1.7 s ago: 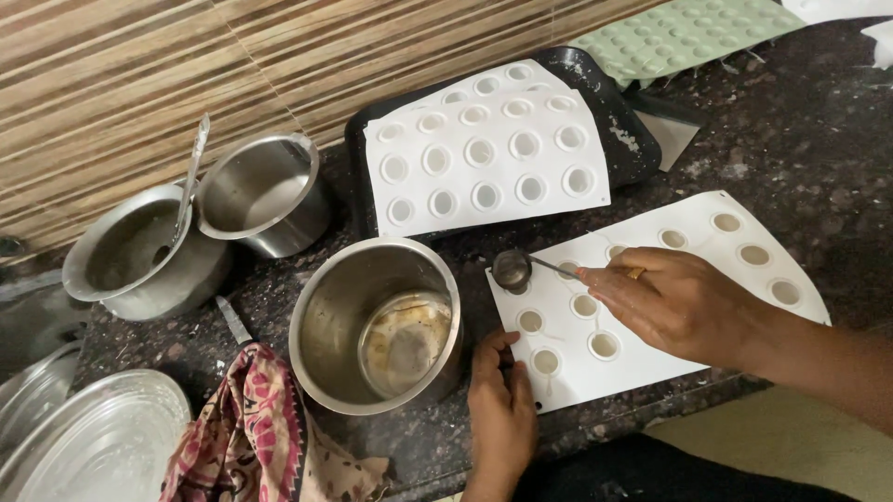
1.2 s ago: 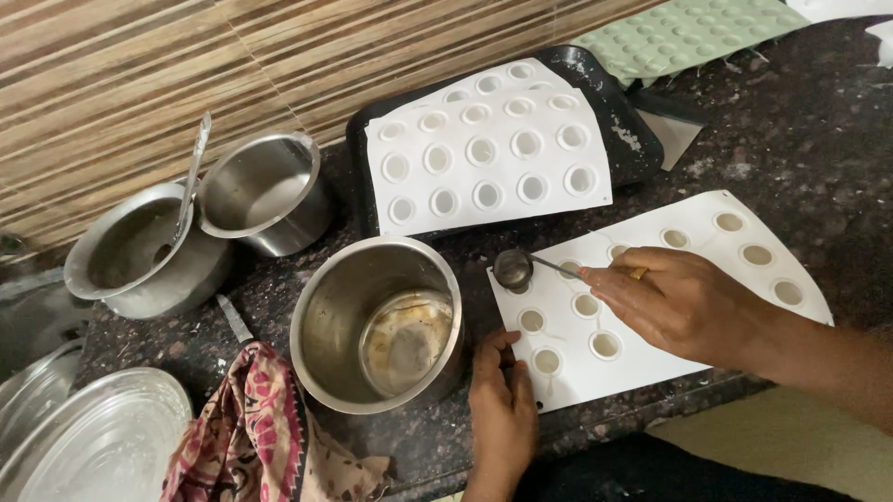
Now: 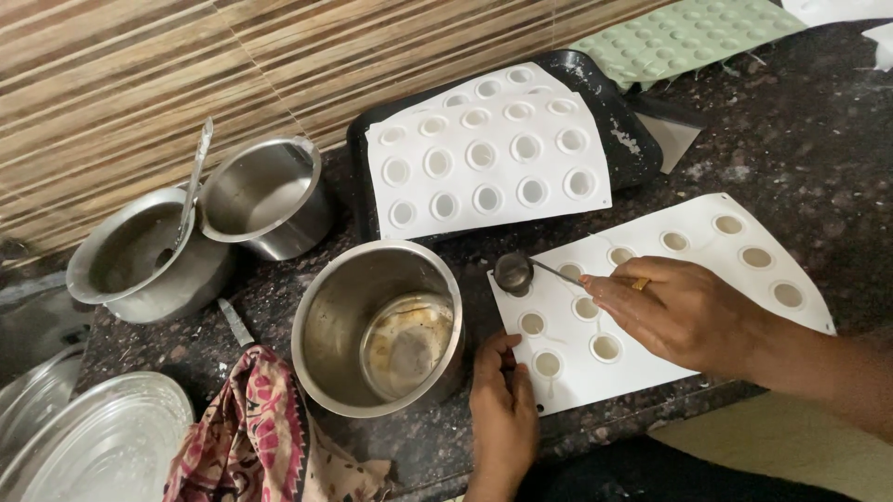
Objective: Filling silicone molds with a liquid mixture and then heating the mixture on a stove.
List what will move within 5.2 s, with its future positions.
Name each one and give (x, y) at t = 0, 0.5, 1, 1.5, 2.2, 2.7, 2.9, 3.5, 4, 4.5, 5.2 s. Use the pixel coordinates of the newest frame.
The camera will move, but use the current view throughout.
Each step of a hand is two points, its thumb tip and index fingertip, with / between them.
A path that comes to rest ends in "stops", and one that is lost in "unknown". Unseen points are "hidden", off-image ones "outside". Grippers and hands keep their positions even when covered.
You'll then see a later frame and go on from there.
small steel ladle: (548, 269) (547, 268) (548, 268) (547, 269) (548, 269) (547, 269) (547, 269) (547, 269) (547, 270) (548, 270) (559, 250)
right hand: (611, 311)/(583, 277) (610, 312)/(584, 280) (611, 313)/(582, 277) (610, 310)/(583, 275) (609, 314)/(583, 279) (612, 313)/(585, 280) (614, 314)/(587, 280) (615, 316)/(586, 281) (615, 318)/(585, 283) (614, 318)/(591, 288) (632, 278)/(627, 251)

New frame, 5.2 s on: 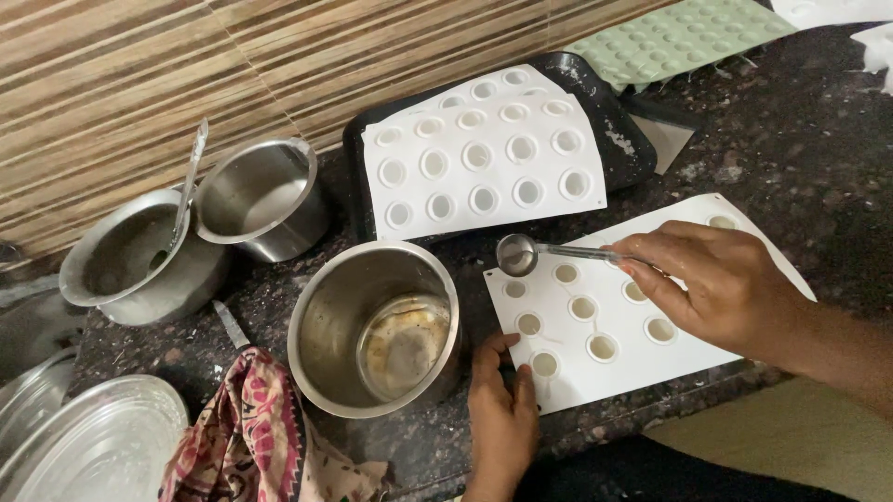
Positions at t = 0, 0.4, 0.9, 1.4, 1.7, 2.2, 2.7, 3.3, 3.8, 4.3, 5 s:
small steel ladle: (555, 250) (550, 265) (547, 269) (549, 269) (549, 270) (550, 273) (549, 276) (550, 276) (550, 277) (550, 281) (556, 283)
left hand: (525, 369)/(512, 338) (524, 338)/(507, 308) (519, 338)/(503, 303) stops
right hand: (629, 276)/(623, 249) (615, 305)/(600, 272) (615, 315)/(594, 280) (615, 324)/(598, 293) (615, 327)/(598, 298) (615, 334)/(600, 306) (619, 346)/(602, 314) (616, 351)/(602, 320) (615, 357)/(602, 320) (620, 360)/(603, 327) (627, 368)/(619, 347)

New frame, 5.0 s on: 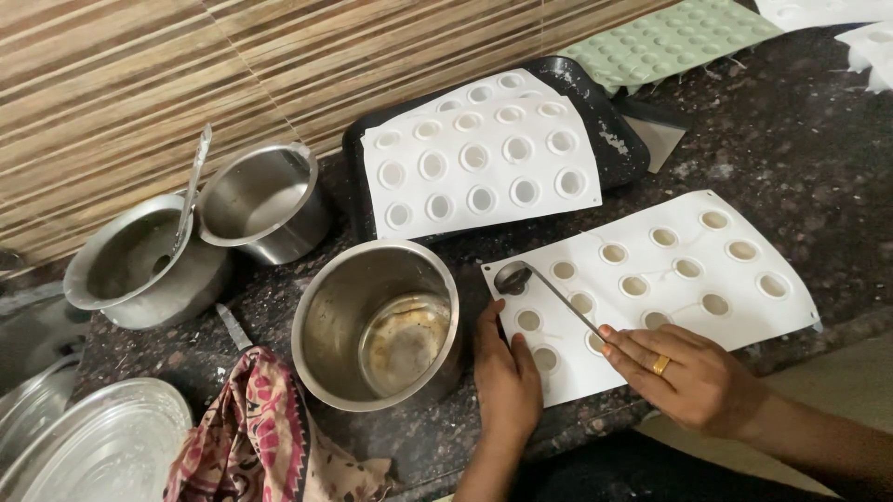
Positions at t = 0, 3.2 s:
small steel ladle: (550, 286) (375, 350)
right hand: (621, 368)/(613, 348) outside/(463, 497)

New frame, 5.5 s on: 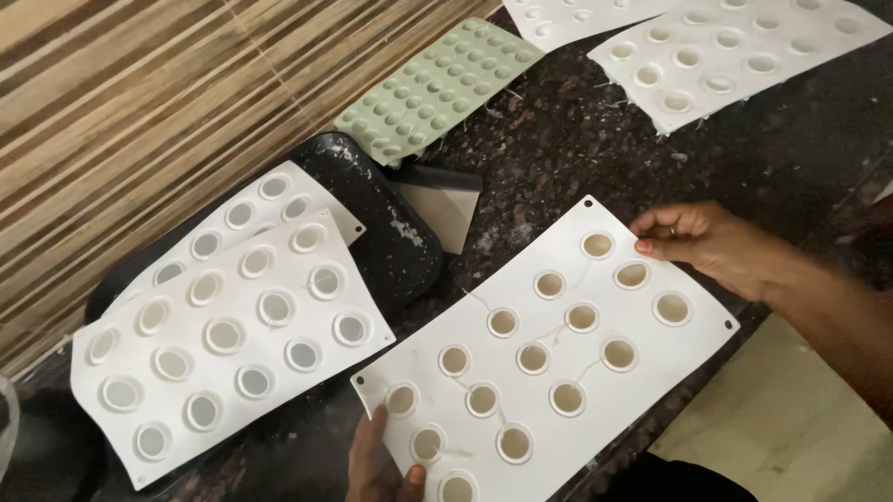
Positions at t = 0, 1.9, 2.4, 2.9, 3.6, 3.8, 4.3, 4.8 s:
white silicone mold: (544, 370) (621, 241) stops
green silicone mold: (438, 89) (438, 89) (438, 89) (421, 106) (426, 129) (422, 133) (464, 93) (564, 395)
right hand: (639, 251)/(626, 246) (686, 110)/(703, 121) (489, 142)/(493, 136) (406, 182)/(402, 176) (476, 77)/(473, 66) (472, 89)/(478, 90) (482, 12)/(481, 9) (629, 238)/(618, 229)

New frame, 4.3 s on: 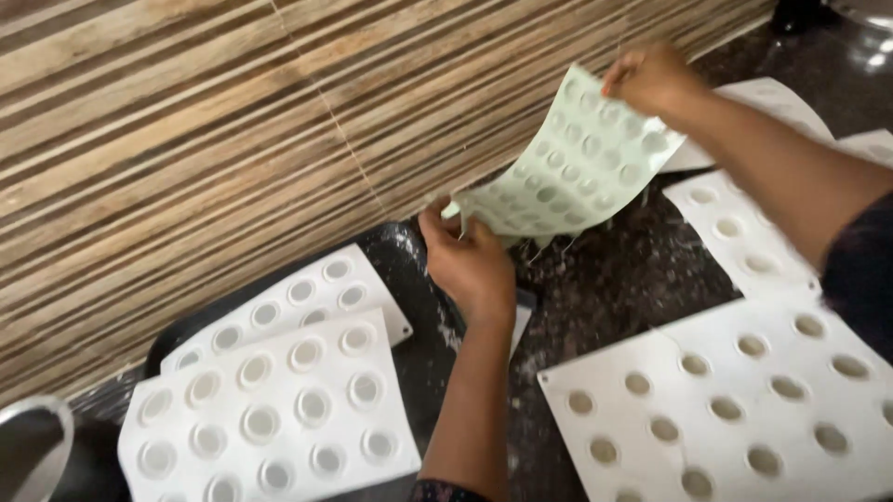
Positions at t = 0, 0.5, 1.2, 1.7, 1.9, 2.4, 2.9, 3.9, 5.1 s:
green silicone mold: (569, 179) outside outside outside stops
left hand: (473, 220)/(445, 200) outside outside unknown
right hand: (607, 89)/(606, 86) (743, 409)/(729, 392) outside/(618, 473) outside outside outside outside outside outside

